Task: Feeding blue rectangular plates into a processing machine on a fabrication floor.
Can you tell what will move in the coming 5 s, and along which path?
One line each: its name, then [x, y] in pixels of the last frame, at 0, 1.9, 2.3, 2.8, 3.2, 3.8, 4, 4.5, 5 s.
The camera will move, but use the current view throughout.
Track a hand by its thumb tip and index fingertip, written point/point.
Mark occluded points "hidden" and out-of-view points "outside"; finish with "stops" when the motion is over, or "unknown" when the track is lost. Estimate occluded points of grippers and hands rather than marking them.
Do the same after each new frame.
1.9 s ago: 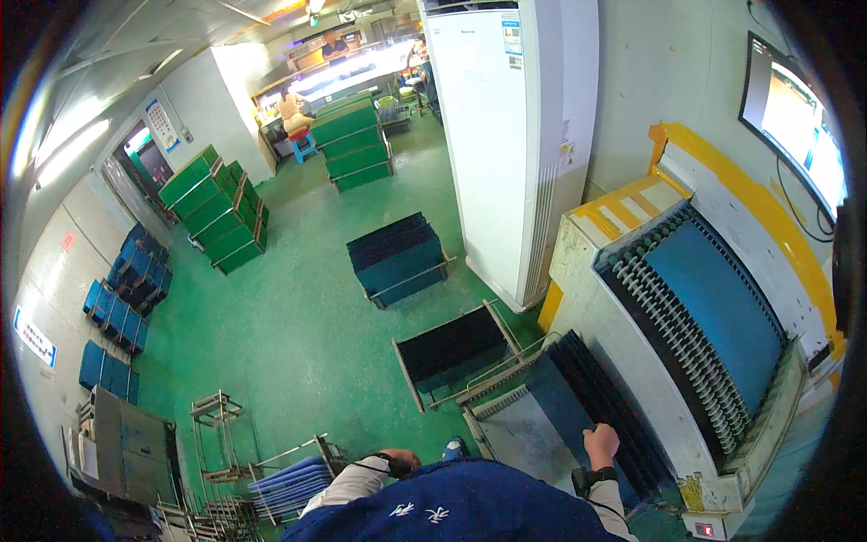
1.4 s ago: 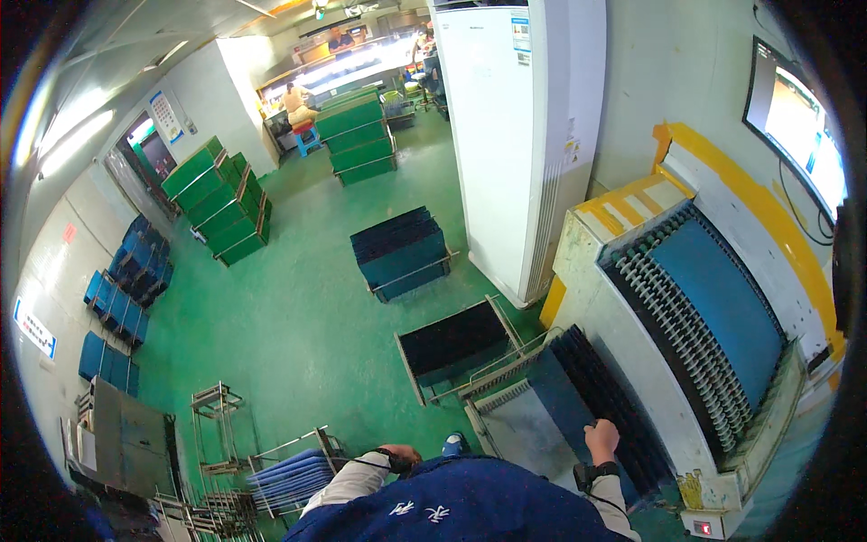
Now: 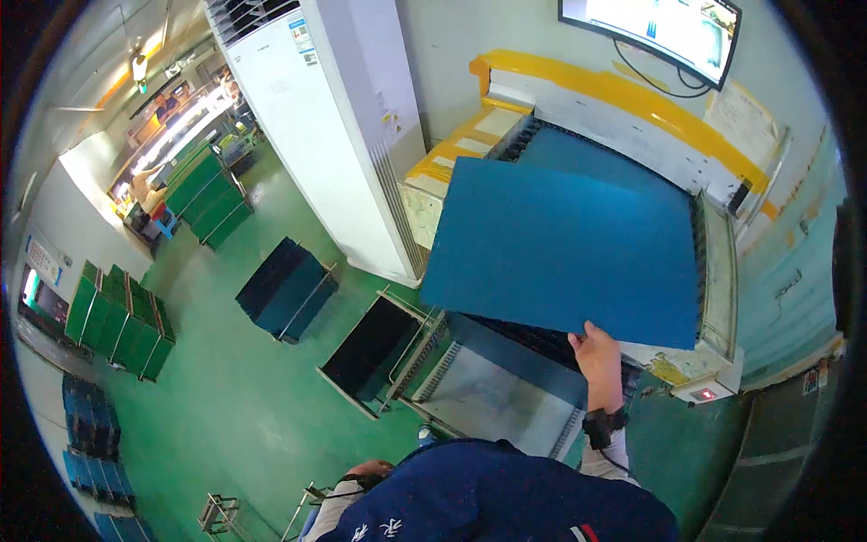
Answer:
blue rectangular plate: [566, 251] [592, 235] [571, 235] stops
right hand: [592, 322]/[595, 311] [585, 301]/[577, 303] [586, 296]/[579, 300] [543, 326]/[539, 328] [528, 355]/[531, 345] [521, 362]/[524, 348] [521, 363]/[527, 351] [534, 360]/[538, 356] [532, 359]/[539, 356]

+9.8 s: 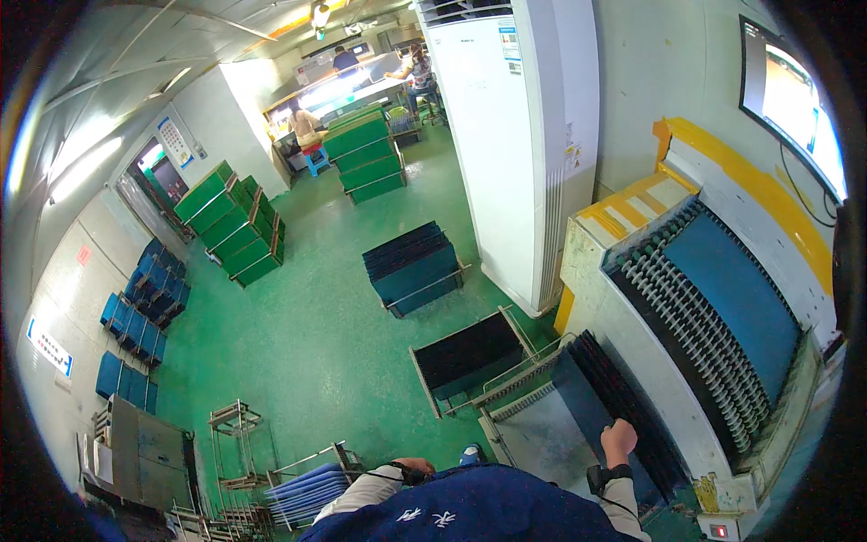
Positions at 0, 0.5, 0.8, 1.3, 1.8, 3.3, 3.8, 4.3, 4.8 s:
blue rectangular plate: [592, 419] [593, 420] [593, 419] [593, 419] [593, 419] [594, 424] [591, 422] [602, 413] [611, 416]
right hand: [609, 429]/[616, 428] [609, 429]/[616, 428] [609, 429]/[616, 429] [608, 428]/[615, 428] [610, 428]/[617, 427] [616, 428]/[620, 428] [617, 428]/[622, 430] [638, 420]/[645, 423] [625, 418]/[634, 414]

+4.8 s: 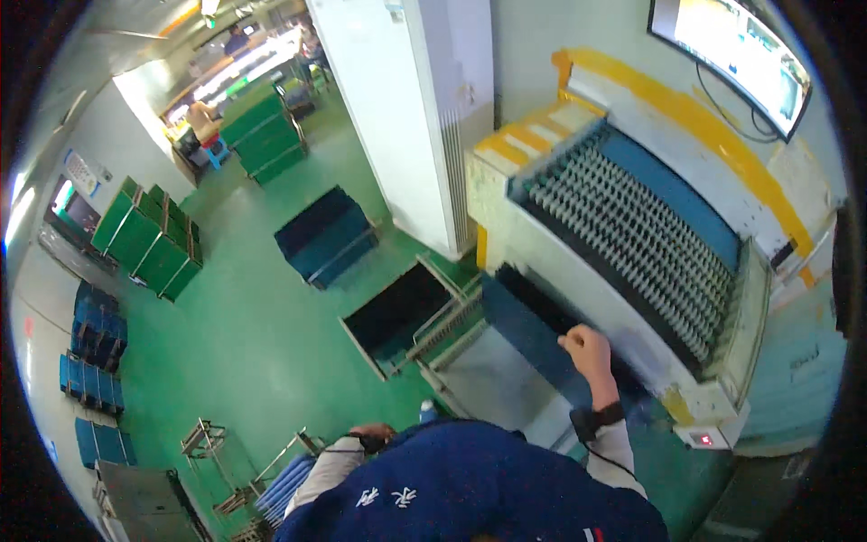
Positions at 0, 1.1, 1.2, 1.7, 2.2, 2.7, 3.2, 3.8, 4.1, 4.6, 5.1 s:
blue rectangular plate: [549, 346] [584, 292] [628, 275] [649, 248] [648, 217] stops
blue rectangular plate: hidden [555, 352] [555, 352] [555, 352] [555, 352] [555, 352] [555, 352] [555, 352] [547, 352] [537, 347] [537, 346]
right hand: [567, 345]/[576, 339] [661, 328]/[668, 327] [683, 321]/[687, 317] [654, 292]/[655, 290] [643, 270]/[633, 269] [636, 274]/[643, 262] [636, 279]/[645, 265] [567, 348]/[572, 336] [559, 356]/[568, 344] [564, 357]/[571, 350] [565, 356]/[571, 351]

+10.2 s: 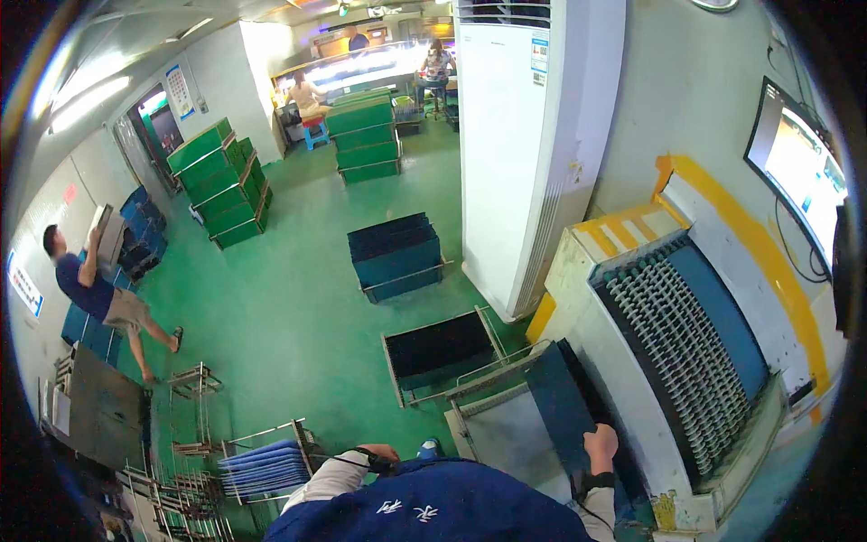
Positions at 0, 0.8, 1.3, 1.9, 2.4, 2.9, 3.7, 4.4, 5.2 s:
blue rectangular plate: [569, 419] [657, 377] [679, 370] [695, 356] [701, 342] stops
left hand: [397, 465]/[397, 467] [401, 466]/[399, 466] [390, 460]/[392, 458] [389, 450]/[389, 450] [390, 449]/[388, 449] [388, 454]/[387, 453] [388, 461]/[389, 459] [395, 466]/[395, 465] [396, 463]/[396, 463]
right hand: [591, 436]/[600, 429] [678, 432]/[680, 425] [660, 421]/[662, 420] [671, 387]/[667, 384] [673, 382]/[662, 380] [635, 400]/[628, 401] [587, 435]/[595, 434] stops

